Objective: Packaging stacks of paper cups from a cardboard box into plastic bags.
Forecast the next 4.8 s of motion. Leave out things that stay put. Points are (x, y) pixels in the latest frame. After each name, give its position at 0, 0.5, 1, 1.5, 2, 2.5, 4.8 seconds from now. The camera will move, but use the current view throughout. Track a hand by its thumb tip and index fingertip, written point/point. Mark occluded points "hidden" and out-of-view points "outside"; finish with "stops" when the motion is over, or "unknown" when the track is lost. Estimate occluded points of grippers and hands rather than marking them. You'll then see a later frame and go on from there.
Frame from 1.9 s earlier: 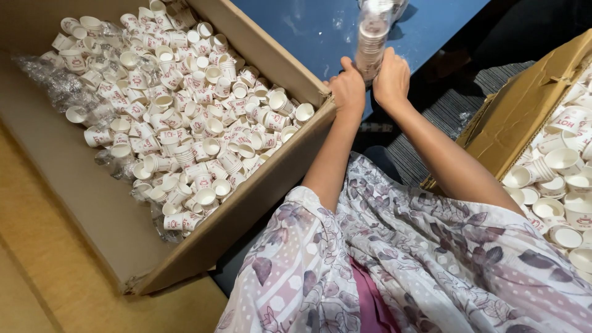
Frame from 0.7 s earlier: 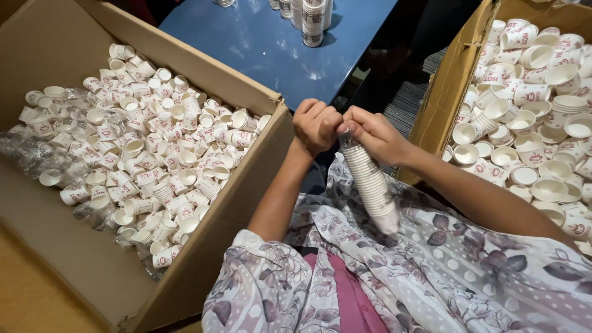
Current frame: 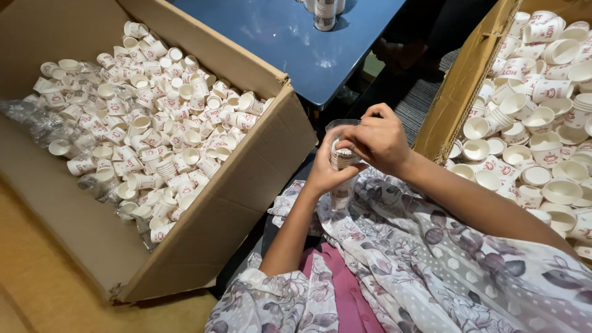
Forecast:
stack of paper cups in plastic sleeve: (342, 174) (342, 164) (330, 182) (338, 193) (346, 197) (354, 199) hidden
left hand: (363, 168)/(352, 128) (363, 162)/(349, 143) (317, 153)/(324, 154) (306, 151)/(320, 155) (318, 151)/(324, 155) (316, 155)/(327, 169) (208, 127)/(197, 126)
right hand: (338, 146)/(346, 139) (366, 107)/(370, 111) (331, 175)/(329, 162) (327, 181)/(330, 167) (331, 170)/(328, 150) (333, 151)/(325, 141) unknown

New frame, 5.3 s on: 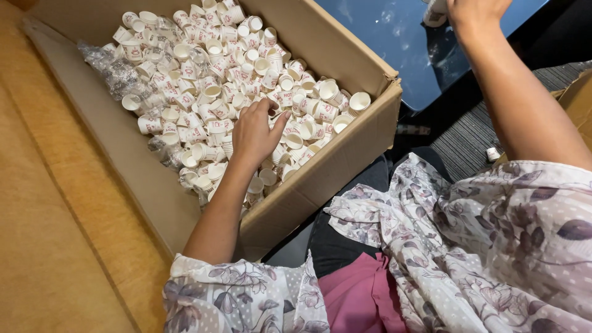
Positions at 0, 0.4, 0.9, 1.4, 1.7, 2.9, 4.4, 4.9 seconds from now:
stack of white HOT paper cups: hidden hidden hidden (249, 134) (245, 135) (174, 130) (229, 131) (237, 137)
single white HOT paper cup: hidden hidden hidden hidden hidden hidden (247, 112) (224, 126)
left hand: (287, 114)/(272, 111) (240, 99)/(242, 98) (244, 120)/(247, 117) (234, 127)/(234, 129) (233, 134)/(239, 130) (161, 134)/(161, 127) (207, 131)/(218, 121) (221, 129)/(238, 123)

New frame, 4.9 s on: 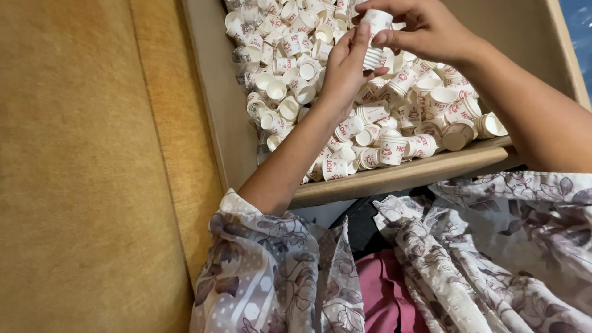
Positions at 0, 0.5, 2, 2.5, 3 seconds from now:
stack of white HOT paper cups: (374, 46) (362, 34) (372, 43) (388, 54) (379, 58)
left hand: (362, 26)/(377, 28) (358, 17)/(360, 15) (381, 27)/(370, 8) (383, 41)/(378, 35) (382, 31)/(384, 26)
right hand: (378, 37)/(365, 12) (377, 118)/(364, 95) (383, 119)/(371, 97) unknown

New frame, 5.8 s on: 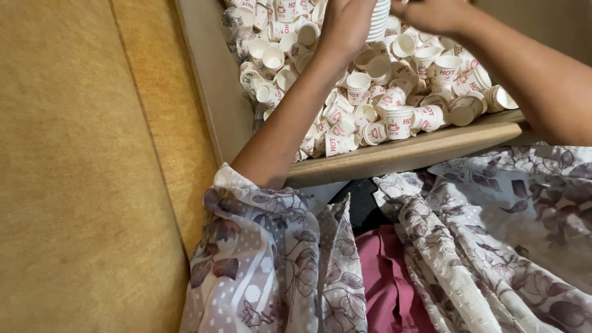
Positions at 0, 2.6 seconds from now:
stack of white HOT paper cups: (378, 19) (396, 25)
left hand: outside/(380, 4) outside/(405, 9)
right hand: (390, 22)/(387, 11) (411, 56)/(406, 46)

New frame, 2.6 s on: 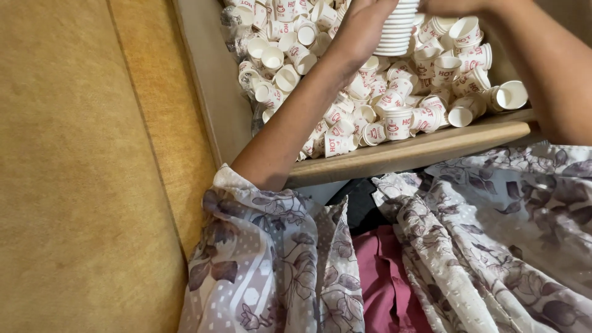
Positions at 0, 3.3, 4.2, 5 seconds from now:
stack of white HOT paper cups: (398, 26) outside stops
clear printed plastic bag: hidden outside (456, 24) (400, 82)
left hand: outside/(408, 10) outside unknown
right hand: (413, 57)/(408, 46) outside (484, 22)/(482, 19) (480, 47)/(484, 36)

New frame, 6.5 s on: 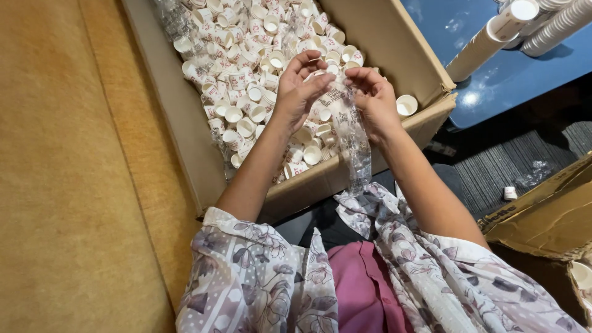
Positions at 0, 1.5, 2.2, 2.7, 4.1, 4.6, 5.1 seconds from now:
stack of white HOT paper cups: (488, 43) (488, 43) (531, 47) (550, 117) (458, 163) (441, 186) (448, 170)
clear printed plastic bag: (350, 134) (528, 1) (537, 49) (551, 120) (459, 162) (445, 183) (450, 166)
left hand: (327, 77)/(318, 57) outside (476, 17)/(469, 15) (506, 50)/(504, 48) (501, 119)/(484, 101) (489, 139)/(490, 97) (460, 103)/(460, 65)
right hand: (350, 101)/(348, 74) outside (480, 49)/(485, 46) (529, 56)/(509, 54) (525, 91)/(511, 97) (532, 75)/(524, 84) (494, 108)/(500, 106)

